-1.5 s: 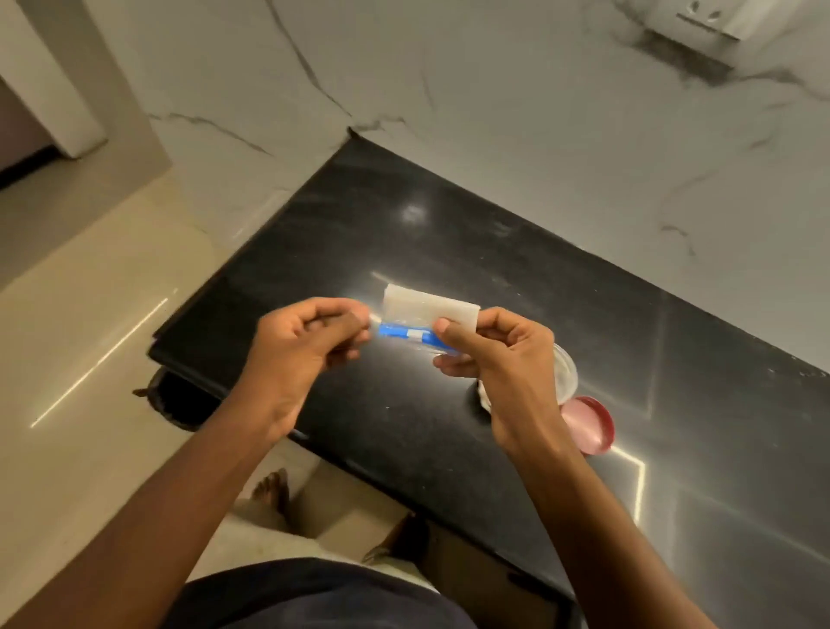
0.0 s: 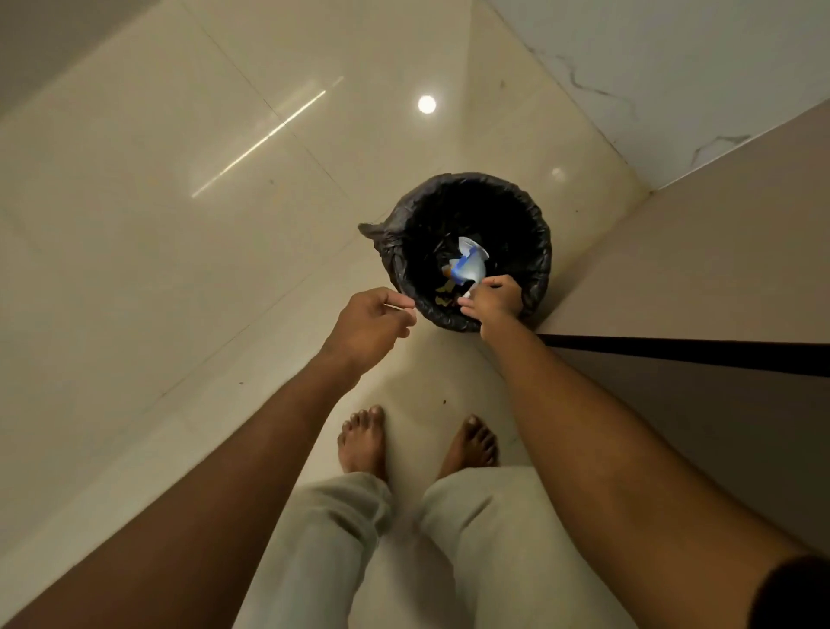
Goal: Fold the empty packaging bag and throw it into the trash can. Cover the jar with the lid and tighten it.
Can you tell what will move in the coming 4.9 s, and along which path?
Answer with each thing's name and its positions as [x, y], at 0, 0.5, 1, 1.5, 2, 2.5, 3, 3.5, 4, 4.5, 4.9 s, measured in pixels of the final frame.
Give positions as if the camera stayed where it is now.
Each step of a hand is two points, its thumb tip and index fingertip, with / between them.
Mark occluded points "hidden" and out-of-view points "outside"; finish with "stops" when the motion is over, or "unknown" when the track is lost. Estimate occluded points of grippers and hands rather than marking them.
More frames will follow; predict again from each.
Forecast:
left hand: [407, 318]/[412, 313] [536, 558]/[551, 524] unknown
right hand: [478, 297]/[480, 289] [609, 462]/[589, 464] unknown

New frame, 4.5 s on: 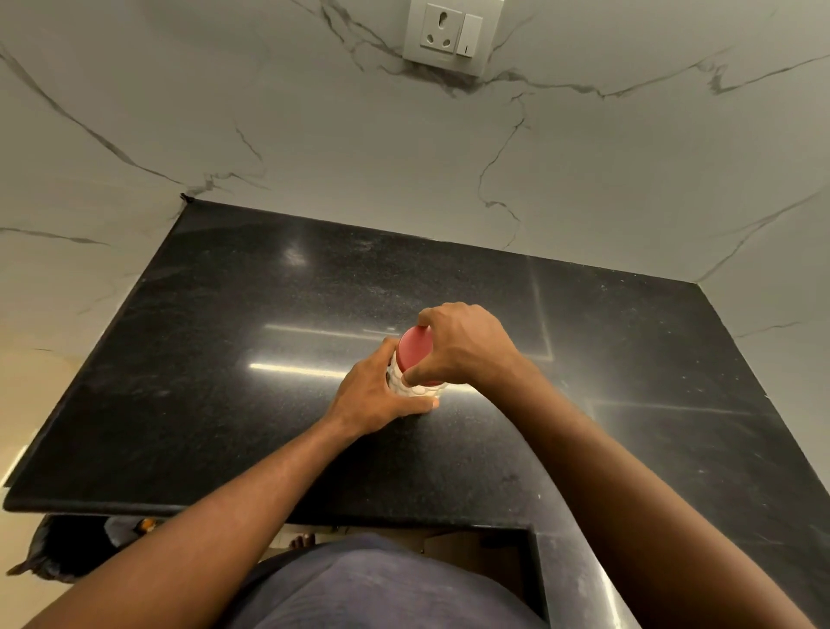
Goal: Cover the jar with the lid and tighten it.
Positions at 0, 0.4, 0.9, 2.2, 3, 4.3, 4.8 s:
red jar lid: [420, 351] [425, 355] [425, 356] [427, 362] [429, 365] [425, 355] [420, 360]
right hand: [402, 373]/[420, 325] [423, 386]/[406, 322] [414, 383]/[409, 322] [395, 330]/[454, 346] [439, 402]/[397, 348] [394, 362]/[440, 340] [391, 386]/[445, 328]

